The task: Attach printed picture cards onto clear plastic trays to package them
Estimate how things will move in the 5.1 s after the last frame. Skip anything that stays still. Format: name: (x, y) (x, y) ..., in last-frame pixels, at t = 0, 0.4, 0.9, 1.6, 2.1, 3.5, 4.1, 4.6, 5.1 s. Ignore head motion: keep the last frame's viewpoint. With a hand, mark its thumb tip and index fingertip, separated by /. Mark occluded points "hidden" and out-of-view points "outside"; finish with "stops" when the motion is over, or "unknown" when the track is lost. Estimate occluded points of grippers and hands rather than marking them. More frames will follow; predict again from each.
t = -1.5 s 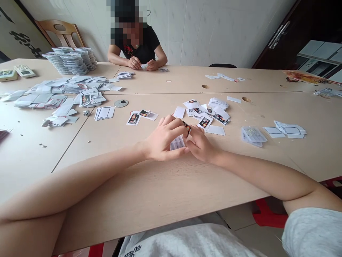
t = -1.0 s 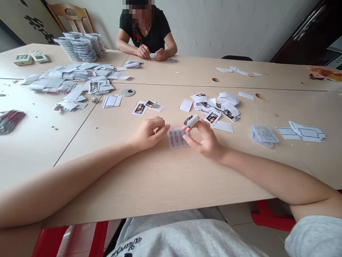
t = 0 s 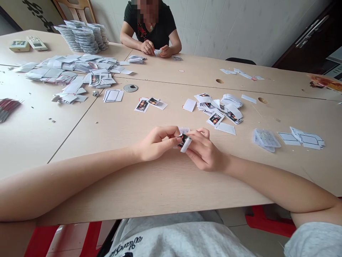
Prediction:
black printed picture sticker: (185, 143) (172, 118) (182, 131) (184, 130) stops
left hand: (182, 139)/(175, 146) (174, 123)/(169, 127) (181, 143)/(175, 136) (175, 140)/(172, 138) (180, 146)/(175, 136) (182, 130)/(175, 133) (180, 129)/(171, 136) stops
right hand: (187, 149)/(181, 148) (184, 152)/(187, 137) (192, 140)/(194, 137) (189, 133)/(193, 138) (189, 132)/(193, 139) (189, 135)/(195, 144) (194, 129)/(195, 138) (194, 131)/(197, 141) (192, 130)/(195, 139)

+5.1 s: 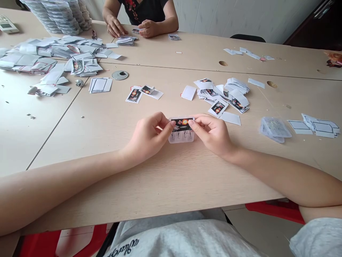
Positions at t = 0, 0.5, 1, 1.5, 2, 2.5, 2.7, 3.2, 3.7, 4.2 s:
right hand: (191, 123)/(195, 133) (191, 124)/(198, 135) (192, 125)/(201, 135) (192, 124)/(202, 135) (192, 125)/(202, 135) (192, 125)/(202, 136) (192, 125)/(202, 136) (190, 124)/(208, 136) (190, 121)/(187, 126) (194, 120)/(193, 127)

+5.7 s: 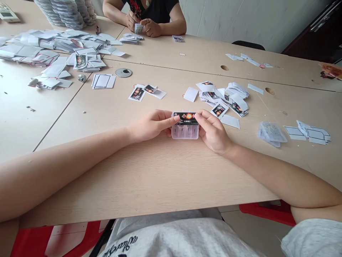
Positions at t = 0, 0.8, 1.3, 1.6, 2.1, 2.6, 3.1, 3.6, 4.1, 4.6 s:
clear plastic tray: (185, 126) (187, 130) (188, 124) (193, 124) (192, 126) (193, 127) (192, 126) (190, 122) (187, 123) (156, 26)
black printed picture sticker: (186, 119) (189, 122) (187, 116) hidden hidden hidden hidden hidden (186, 116) (174, 80)
left hand: (183, 118)/(181, 129) (183, 128)/(185, 113) (181, 122)/(183, 112) (181, 133)/(185, 123) (180, 138)/(185, 138) (181, 140)/(182, 139) (179, 136)/(181, 138) (177, 126)/(180, 122) (180, 137)/(177, 138) (181, 140)/(172, 142)
right hand: (197, 114)/(193, 121) (184, 125)/(191, 122) (196, 118)/(187, 118) (191, 129)/(193, 124) (189, 131)/(193, 128) (189, 134)/(193, 130) (189, 132)/(194, 128) (190, 127)/(192, 121) (189, 125)/(192, 116) (181, 137)/(179, 118)

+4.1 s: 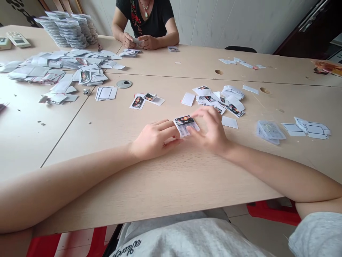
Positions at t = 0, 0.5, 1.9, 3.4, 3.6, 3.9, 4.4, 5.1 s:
clear plastic tray: (186, 126) (144, 34) stops
black printed picture sticker: (184, 120) (171, 88) (171, 88) hidden hidden hidden hidden hidden
clear plastic tray: (271, 130) (271, 130) (271, 130) (271, 130) (271, 130) (271, 130) (271, 124) (165, 135)
left hand: (180, 140)/(177, 141) (181, 143)/(173, 146) (152, 94)/(148, 97) (63, 70)/(48, 54) unknown
right hand: (188, 128)/(190, 120) (181, 141)/(178, 122) (182, 129)/(175, 118) (210, 104)/(206, 99) (253, 94)/(253, 91) (259, 111)/(254, 108) (242, 122)/(237, 116) (163, 133)/(152, 118)

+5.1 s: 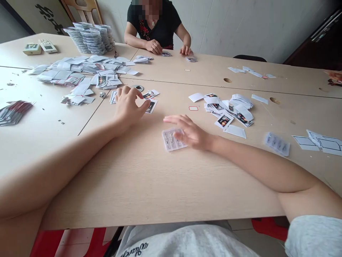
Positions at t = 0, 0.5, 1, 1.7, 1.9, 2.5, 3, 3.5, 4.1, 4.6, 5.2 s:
black printed picture sticker: (150, 106) (153, 107) (160, 116) (159, 116) (158, 116) (154, 119) (171, 125) (170, 120) (166, 118) (167, 120) (168, 120)
white sticker backing paper: hidden (157, 106) (166, 119) (163, 120) (162, 120) (155, 125) (176, 121) (173, 112) (175, 122) stops
left hand: (149, 103)/(145, 99) (156, 114)/(153, 101) (153, 111)/(151, 105) (156, 117)/(153, 114) (155, 117)/(152, 112) (153, 113)/(152, 114) (170, 126)/(172, 121) (171, 120)/(167, 106) (170, 122)/(170, 114) (171, 121)/(175, 118) (172, 123)/(175, 119)
right hand: (173, 137)/(163, 123) (181, 121)/(175, 113) (182, 123)/(176, 114) (181, 124)/(176, 115) (181, 124)/(176, 115) (180, 124)/(176, 115) (180, 116)/(174, 124) (174, 131)/(173, 130) (178, 120)/(177, 125) (179, 118)/(182, 125) (179, 117)/(184, 125)

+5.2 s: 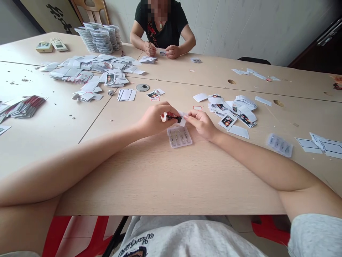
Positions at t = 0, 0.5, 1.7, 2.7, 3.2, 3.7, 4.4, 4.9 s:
black printed picture sticker: (173, 118) (172, 119) (171, 116) (170, 115) (169, 113) (170, 113) (167, 111) (170, 107)
white sticker backing paper: (182, 120) (182, 121) (182, 115) (180, 113) (180, 113) (181, 113) (180, 113) (207, 100)
left hand: (177, 120)/(180, 117) (178, 122)/(178, 119) (178, 121)/(175, 116) (179, 122)/(173, 117) (177, 122)/(173, 116) (175, 120)/(173, 114) (168, 105)/(170, 108) (164, 103)/(168, 104)
right hand: (184, 115)/(188, 123) (183, 116)/(186, 123) (180, 122)/(182, 125) (180, 119)/(185, 126) (181, 119)/(183, 125) (181, 119)/(181, 125) (182, 118)/(184, 124) (197, 104)/(196, 102)

